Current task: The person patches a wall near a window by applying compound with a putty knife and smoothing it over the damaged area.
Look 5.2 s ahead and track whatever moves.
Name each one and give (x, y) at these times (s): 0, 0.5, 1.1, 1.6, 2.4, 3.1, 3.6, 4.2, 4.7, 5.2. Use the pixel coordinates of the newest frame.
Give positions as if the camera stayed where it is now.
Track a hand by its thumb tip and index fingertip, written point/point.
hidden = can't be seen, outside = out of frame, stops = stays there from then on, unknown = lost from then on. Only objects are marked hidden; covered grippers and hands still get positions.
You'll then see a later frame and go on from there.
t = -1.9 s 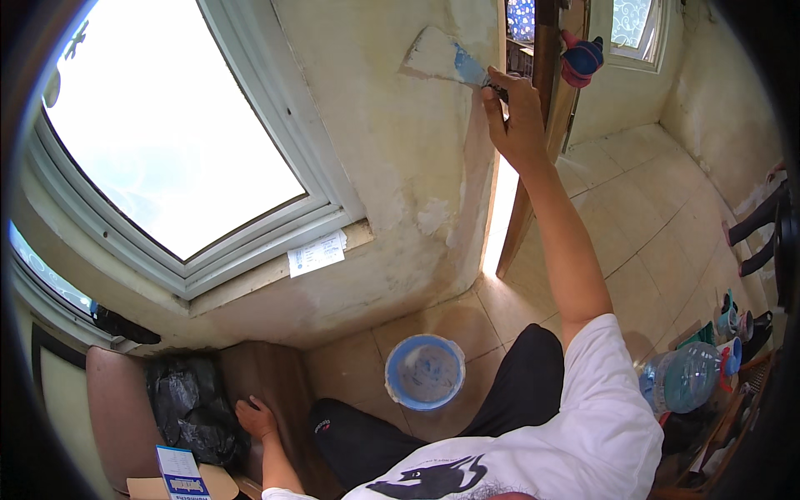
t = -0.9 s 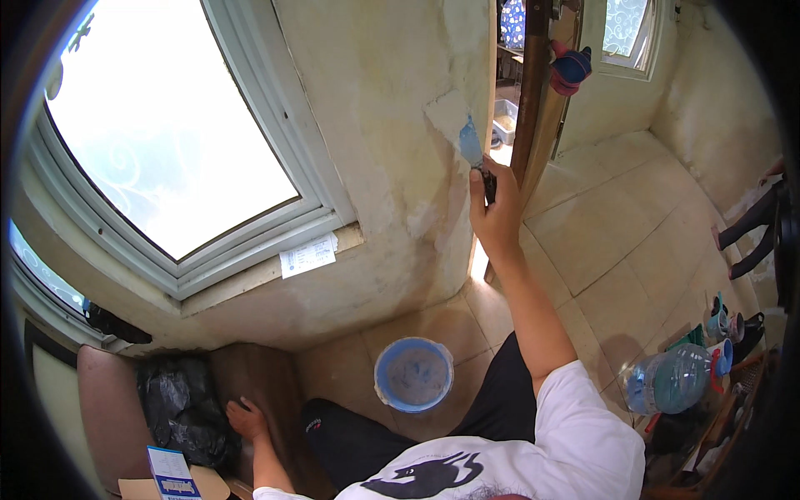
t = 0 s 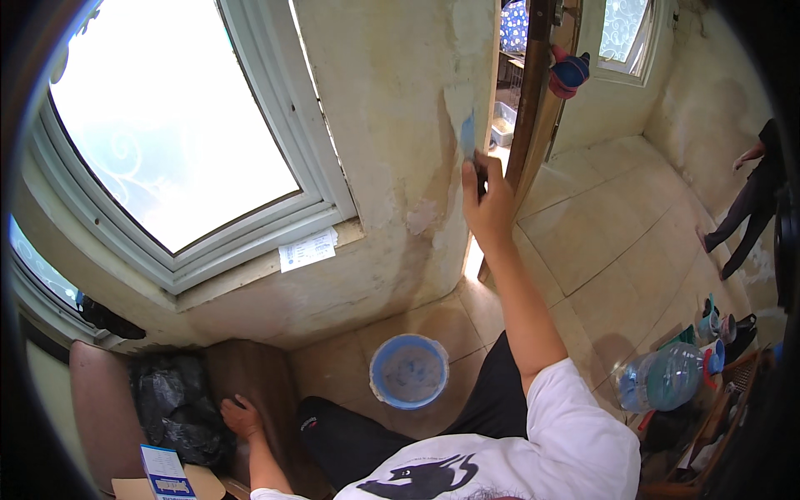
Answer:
putty knife with blue blade: (469, 140) (456, 139) (447, 117) (446, 103) (423, 120) (464, 153) (461, 143) (467, 155) (463, 127) (466, 159)
right hand: (467, 165)/(476, 156) (452, 164)/(460, 155) (433, 150)/(438, 142) (421, 135)/(438, 121) (393, 152)/(409, 139) (464, 188)/(468, 173) (459, 181)/(464, 164) (465, 194)/(470, 177) (462, 170)/(467, 149) (461, 194)/(469, 177)

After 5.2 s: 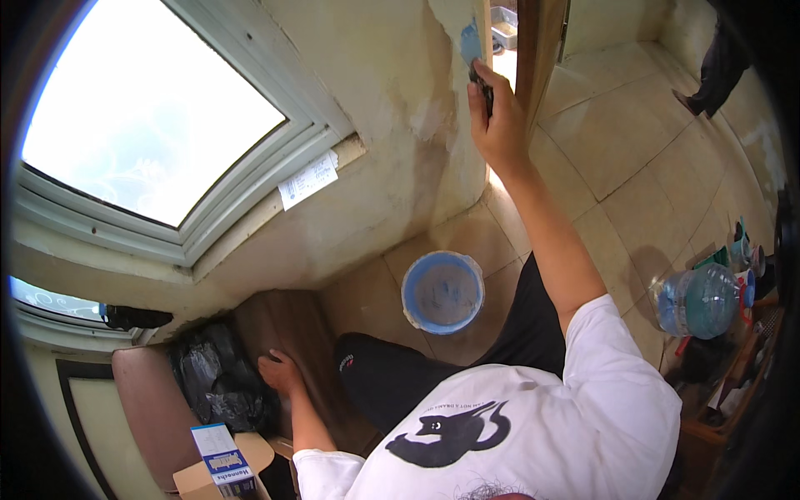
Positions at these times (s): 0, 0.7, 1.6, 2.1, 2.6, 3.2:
putty knife with blue blade: (470, 47) (499, 180) (451, 225) (454, 290) stops
left hand: (272, 350)/(269, 360) (273, 350)/(270, 360) (274, 349)/(270, 360) (274, 349)/(269, 359) (274, 349)/(269, 358) (371, 312)/(372, 314)
right hand: (472, 87)/(477, 68) (495, 192)/(490, 198) (468, 241)/(470, 242) (466, 289)/(469, 287) (463, 294)/(466, 293) (460, 296)/(462, 293)

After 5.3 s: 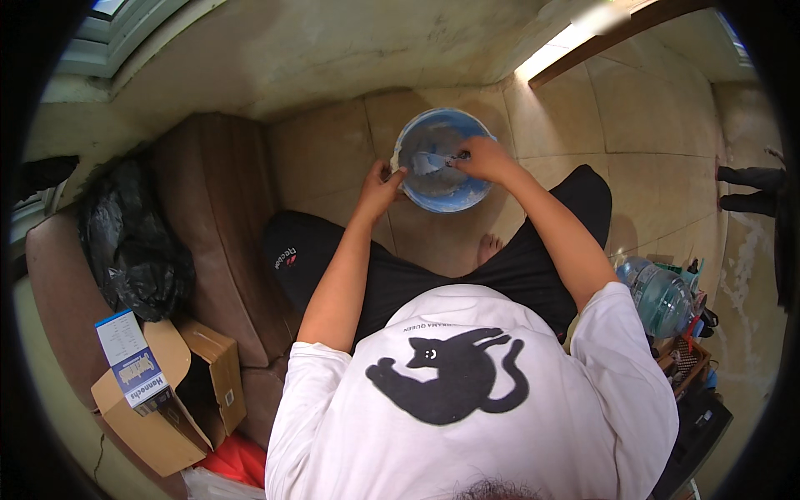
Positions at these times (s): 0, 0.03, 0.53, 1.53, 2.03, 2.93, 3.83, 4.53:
putty knife with blue blade: (436, 161) (441, 159) (466, 147) hidden hidden hidden outside hidden
blue bucket of compound: (445, 160) (447, 158) (431, 141) stops
left hand: (406, 167)/(397, 166) (407, 166)/(397, 165) (387, 157)/(384, 161) (385, 158)/(383, 162) (389, 159)/(386, 158) (383, 156)/(380, 160) stops
right hand: (455, 165)/(460, 156) (458, 164)/(464, 156) (496, 158)/(490, 161) unknown

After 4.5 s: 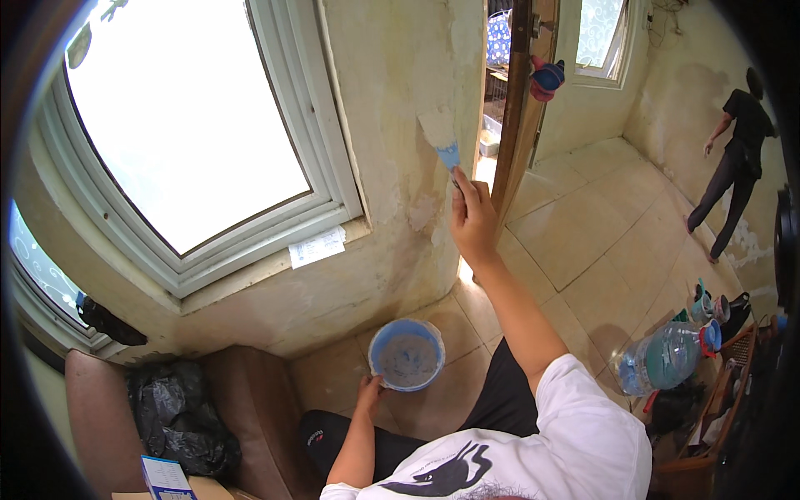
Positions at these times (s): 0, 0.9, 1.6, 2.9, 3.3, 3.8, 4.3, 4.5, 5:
putty knife with blue blade: (448, 155) (458, 114) (455, 155) (451, 208) (452, 183) (459, 160) (443, 168) (447, 216) (455, 217)
right hand: (454, 190)/(457, 167) (476, 138)/(465, 149) (471, 177)/(460, 190) (461, 224)/(451, 235) (461, 198)/(454, 212) (471, 180)/(458, 194) (455, 192)/(447, 208) (455, 230)/(448, 243) (466, 232)/(453, 246)

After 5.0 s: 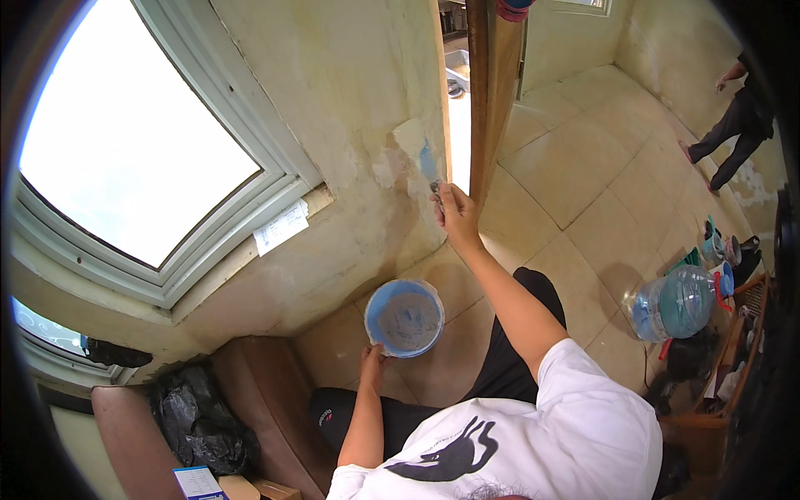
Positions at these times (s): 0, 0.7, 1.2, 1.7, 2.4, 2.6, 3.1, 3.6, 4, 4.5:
putty knife with blue blade: (429, 166) (422, 77) (427, 72) (424, 61) (421, 83) (437, 50) (444, 75) (442, 133) (425, 146) (432, 154)
right hand: (443, 182)/(432, 199) (426, 116)/(430, 90) (427, 111)/(431, 85) (421, 102)/(427, 77) (419, 123)/(424, 96) (434, 88)/(440, 62) (444, 112)/(451, 84) (446, 169)/(448, 147) (422, 181)/(427, 155) (429, 185)/(433, 161)

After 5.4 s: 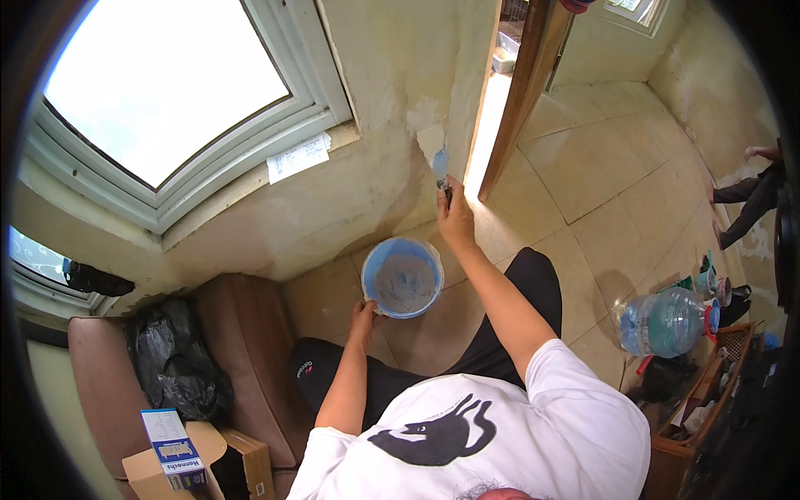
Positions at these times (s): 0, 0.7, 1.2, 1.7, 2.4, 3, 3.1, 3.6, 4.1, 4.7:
putty knife with blue blade: (440, 164) (468, 222) (435, 173) (428, 147) (425, 139) (439, 129) (433, 129) (475, 182) (432, 149) (466, 137)
right hand: (440, 192)/(448, 180) (476, 230)/(477, 219) (443, 173)/(449, 165) (438, 141)/(443, 129) (436, 133)/(439, 116) (454, 120)/(464, 101) (449, 122)/(458, 105) (488, 172)/(489, 178) (440, 126)/(440, 130) (467, 124)/(464, 131)

